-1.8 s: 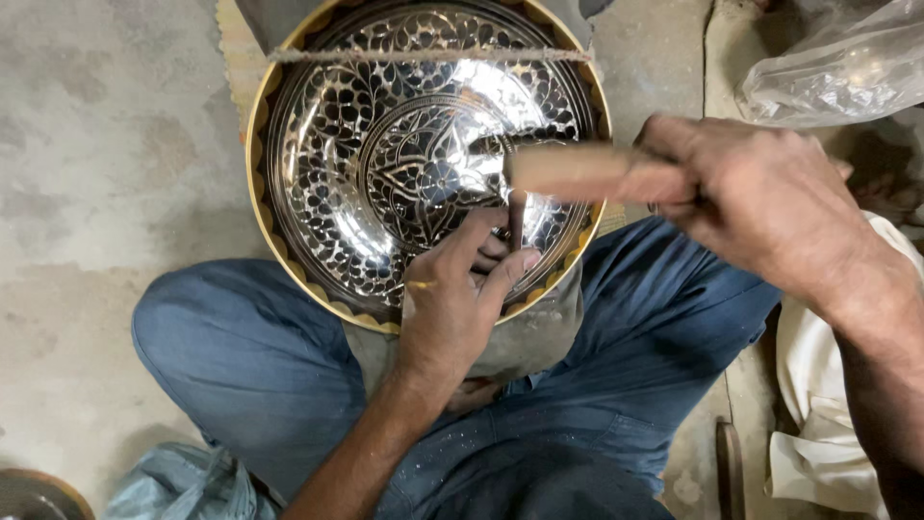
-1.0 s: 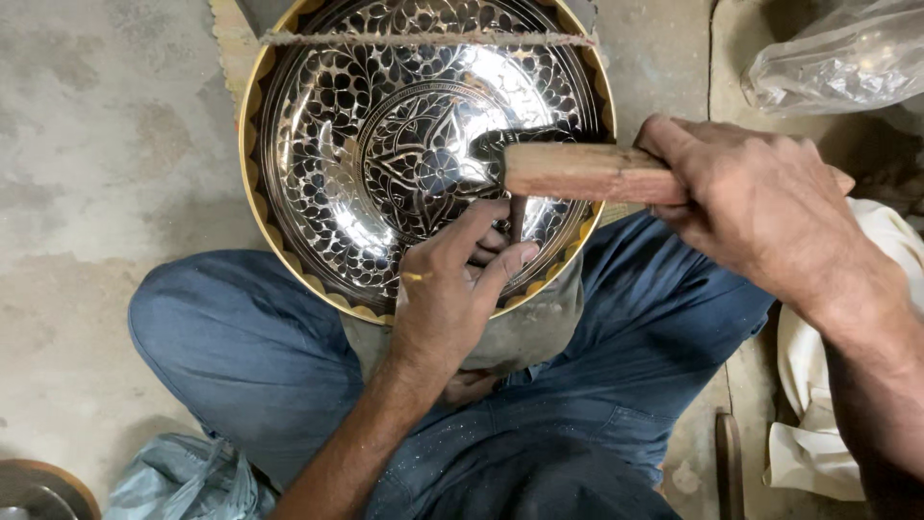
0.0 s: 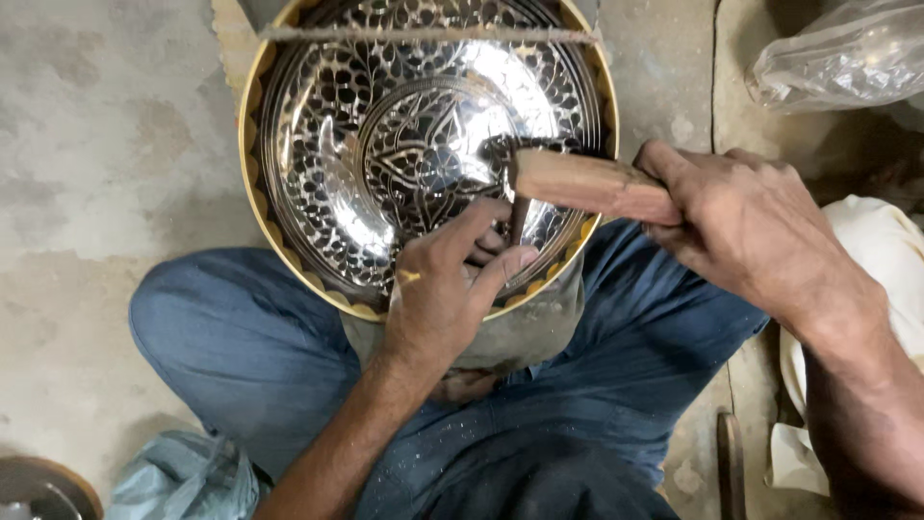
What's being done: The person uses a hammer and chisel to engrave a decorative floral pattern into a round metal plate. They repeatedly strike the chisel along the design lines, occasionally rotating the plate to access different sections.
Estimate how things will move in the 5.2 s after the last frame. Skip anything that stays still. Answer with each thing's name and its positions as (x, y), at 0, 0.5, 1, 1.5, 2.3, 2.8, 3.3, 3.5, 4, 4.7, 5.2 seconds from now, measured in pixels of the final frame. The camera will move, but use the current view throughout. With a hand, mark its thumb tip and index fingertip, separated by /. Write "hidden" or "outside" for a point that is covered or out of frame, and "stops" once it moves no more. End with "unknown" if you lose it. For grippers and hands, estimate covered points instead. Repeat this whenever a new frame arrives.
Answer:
wooden mallet stick: (603, 186) (612, 181) (615, 160) (594, 201) (634, 178) (597, 217) (610, 211) (602, 207) (633, 171) (602, 221) (593, 226)
small metal chisel: (517, 227) (516, 225) (514, 227) (512, 235) (513, 233) (510, 236) (506, 236) stops
left hand: (532, 255)/(515, 222) (527, 260)/(514, 218) (525, 263)/(511, 226) (524, 266)/(512, 233) (523, 266)/(513, 233) (518, 270)/(507, 235) (514, 271)/(506, 231) (510, 272)/(504, 235) (510, 273)/(505, 239) (509, 275)/(503, 235) (504, 279)/(496, 236)
right hand: (674, 226)/(677, 190) (648, 220)/(640, 191) (641, 229)/(645, 169) (649, 241)/(657, 200) (645, 256)/(655, 196) (654, 258)/(656, 232) (640, 255)/(639, 221) (643, 247)/(654, 220) (629, 249)/(640, 180) (637, 258)/(637, 233) (640, 270)/(644, 236)

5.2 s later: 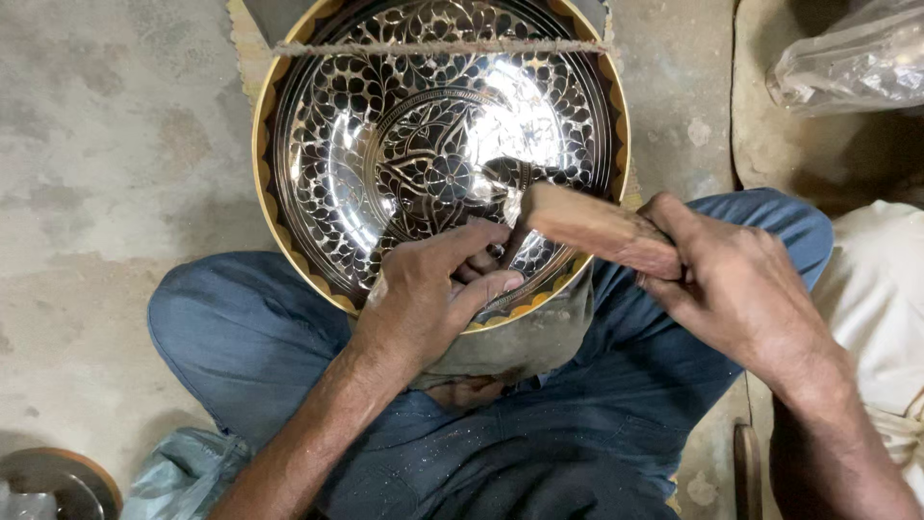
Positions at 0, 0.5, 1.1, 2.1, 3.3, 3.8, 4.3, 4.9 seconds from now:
wooden mallet stick: (606, 231) (640, 200) (625, 233) (601, 241) (647, 226) (619, 240) (597, 249) (617, 241)
left hand: (515, 284)/(507, 241) (514, 287)/(503, 239) (513, 288)/(510, 240) (508, 290)/(505, 243) (505, 290)/(505, 247) (498, 293)/(501, 251) (503, 294)/(506, 247) (495, 293)/(497, 252)
right hand: (654, 276)/(659, 242) (630, 269)/(634, 214) (652, 276)/(646, 235) (664, 292)/(671, 265) (634, 285)/(641, 242) (646, 297)/(644, 251) (648, 303)/(651, 268) (640, 307)/(650, 260)

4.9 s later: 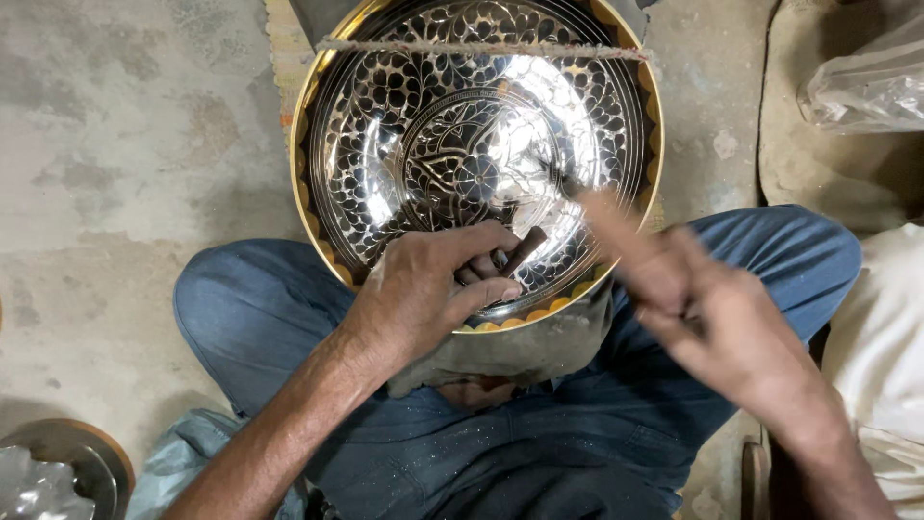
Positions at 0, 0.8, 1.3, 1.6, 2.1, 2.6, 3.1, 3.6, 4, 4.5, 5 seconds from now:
wooden mallet stick: (635, 250) (661, 235) (603, 261) (602, 266) (635, 238) (635, 206) (638, 199) (617, 234) (648, 227) (652, 192) (679, 115)
small metal chisel: (520, 254) (518, 256) (513, 256) (510, 257) (509, 246) (500, 234) (499, 235) (501, 237) (500, 241) (275, 70) (469, 235)
left hand: (510, 294)/(515, 254) (508, 294)/(514, 254) (502, 297)/(505, 255) (505, 296)/(509, 245) (499, 286)/(504, 249) (490, 274)/(490, 239) (489, 275)/(492, 238) (489, 279)/(490, 244) (488, 281)/(492, 240) (324, 88)/(287, 72) (499, 257)/(477, 233)
right hand: (655, 318)/(668, 271) (646, 304)/(666, 222) (636, 324)/(645, 292) (630, 325)/(639, 280) (622, 291)/(639, 228) (635, 283)/(653, 239) (629, 276)/(644, 217) (622, 305)/(627, 246) (625, 290)/(645, 228) (605, 243)/(617, 211) (627, 174)/(663, 133)

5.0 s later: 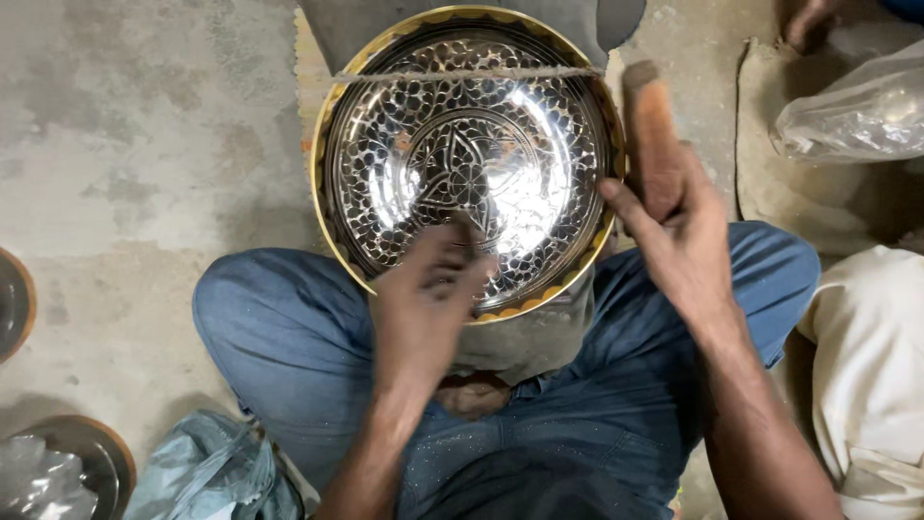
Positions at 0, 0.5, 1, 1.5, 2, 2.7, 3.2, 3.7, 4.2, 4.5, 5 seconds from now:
wooden mallet stick: (654, 143) (616, 230) (622, 165) (613, 209) (611, 217) (628, 224) (643, 201) (637, 175) (622, 217) (608, 227) (634, 207)
small metal chisel: (465, 246) (519, 243) (522, 239) (526, 241) (526, 243) (529, 241) (527, 243) stops
left hand: (492, 266)/(472, 245) (532, 269)/(523, 242) (533, 270)/(520, 241) (537, 271)/(523, 244) (535, 273)/(522, 242) (536, 272)/(525, 242) (533, 275)/(527, 235) (532, 280)/(525, 243) stops
right hand: (610, 195)/(642, 159) (655, 282)/(645, 216) (677, 218)/(674, 188) (687, 248)/(678, 223) (674, 266)/(673, 225) (678, 267)/(675, 224) (656, 255)/(661, 212) (641, 251)/(644, 198) (660, 272)/(651, 220) (652, 269)/(649, 225) (657, 254)/(666, 219)

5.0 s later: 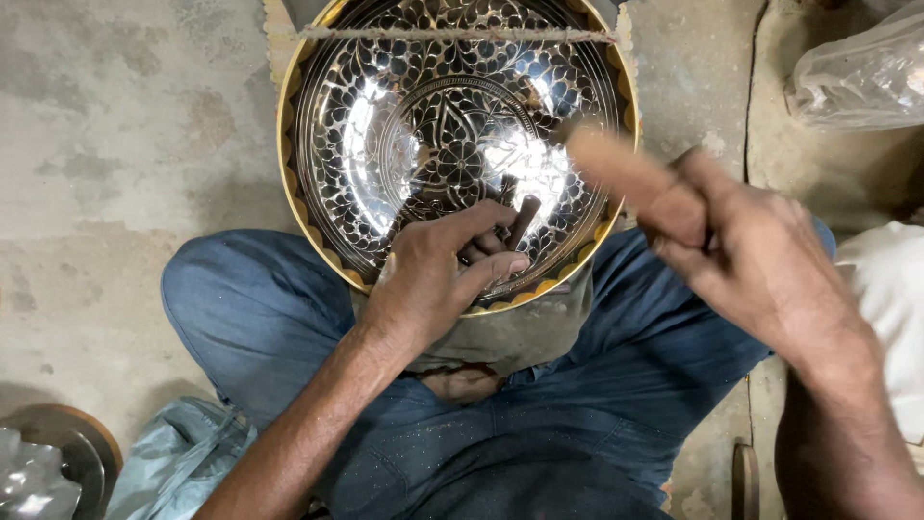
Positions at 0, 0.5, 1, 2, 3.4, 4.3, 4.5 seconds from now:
wooden mallet stick: (638, 183) (659, 156) (619, 222) (642, 207) (649, 185) (628, 212) (662, 195)
left hand: (521, 267)/(515, 227) (521, 267)/(515, 233) (518, 272)/(518, 232) (515, 271)/(513, 237) (511, 277)/(512, 244) (499, 278)/(498, 249) (500, 276)/(502, 242)
right hand: (661, 235)/(671, 196) (652, 248)/(656, 187) (667, 272)/(667, 235) (637, 260)/(647, 219) (641, 299)/(640, 242) (631, 283)/(651, 221) (641, 272)/(662, 194)

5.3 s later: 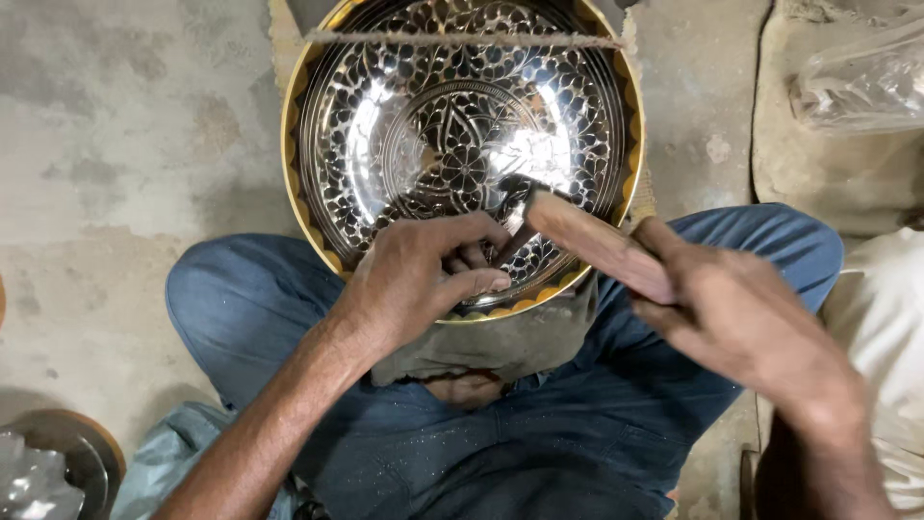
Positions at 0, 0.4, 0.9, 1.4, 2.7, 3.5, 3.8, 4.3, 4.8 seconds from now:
wooden mallet stick: (603, 248) (620, 225) (598, 253) (624, 262) (585, 261) (591, 276) (589, 261) (606, 250) (596, 254)
small metal chisel: (510, 248) (510, 243) (510, 247) (510, 245) (501, 251) (490, 243) (486, 243) (488, 244) (499, 247)
left hand: (499, 287)/(500, 255) (499, 284)/(499, 252) (496, 289)/(500, 253) (498, 284)/(503, 247) (487, 288)/(494, 248) (484, 279)/(486, 235) (484, 279)/(488, 239) (485, 285)/(486, 239) (489, 288)/(496, 247)
right hand: (643, 299)/(636, 247) (632, 292)/(645, 263) (628, 318)/(627, 260) (647, 301)/(642, 239) (621, 322)/(629, 267) (627, 336)/(626, 250) (625, 321)/(643, 269) (653, 289)/(639, 231) (646, 324)/(654, 274)

